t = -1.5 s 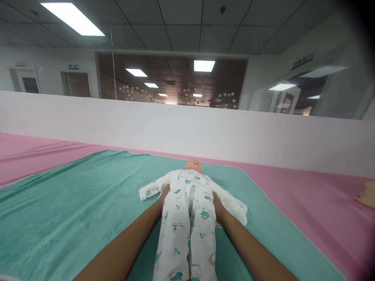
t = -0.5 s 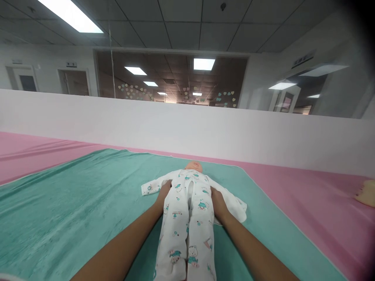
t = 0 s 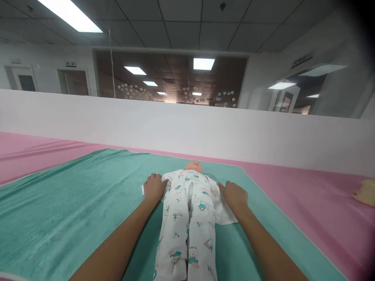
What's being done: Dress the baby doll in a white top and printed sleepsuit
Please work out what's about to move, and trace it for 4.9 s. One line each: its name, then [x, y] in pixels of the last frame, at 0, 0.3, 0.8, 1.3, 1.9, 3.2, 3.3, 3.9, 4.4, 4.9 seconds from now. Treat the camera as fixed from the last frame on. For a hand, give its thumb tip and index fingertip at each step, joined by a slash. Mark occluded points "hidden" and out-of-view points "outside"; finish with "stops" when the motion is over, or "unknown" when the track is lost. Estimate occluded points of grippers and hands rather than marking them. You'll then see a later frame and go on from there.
baby doll in printed trousers: [189, 205] [189, 205] [189, 205] [189, 205] [189, 205] [189, 205] [189, 205] [189, 205] [189, 205] [198, 220]
white printed baby top: [191, 178] [191, 178] [193, 180] [193, 180] [194, 181] [195, 184] [195, 184] [193, 185] [193, 185] [197, 189]
left hand: [166, 180]/[162, 179] [168, 173]/[167, 175] [181, 183]/[185, 179] [179, 191]/[187, 183] [178, 189]/[187, 183] [181, 192]/[189, 186] [182, 191]/[189, 186] [186, 183]/[189, 175] [185, 203]/[191, 194] [182, 223]/[180, 213]
right hand: [219, 184]/[227, 191] [217, 191]/[224, 196] [221, 191]/[231, 194] [230, 201]/[240, 203] [240, 189]/[242, 193] [196, 186]/[194, 188] [196, 193]/[194, 194] [202, 199]/[204, 209] [204, 200]/[200, 194] [221, 216]/[221, 217]

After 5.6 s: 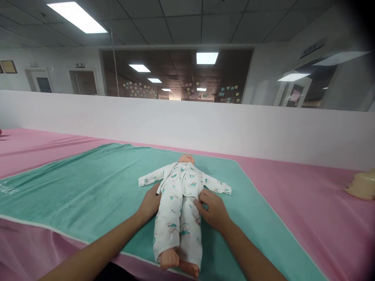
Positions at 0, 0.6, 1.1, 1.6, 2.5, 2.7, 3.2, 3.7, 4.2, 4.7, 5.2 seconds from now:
left hand: [167, 193]/[167, 192] [164, 190]/[163, 192] [178, 218]/[183, 221] [172, 166]/[169, 165] [175, 163]/[179, 163] [179, 163]/[184, 161] [181, 164]/[181, 168] [179, 163]/[180, 164] [179, 164]/[180, 165] stops
right hand: [198, 201]/[204, 208] [193, 203]/[188, 199] [195, 185]/[195, 192] unknown

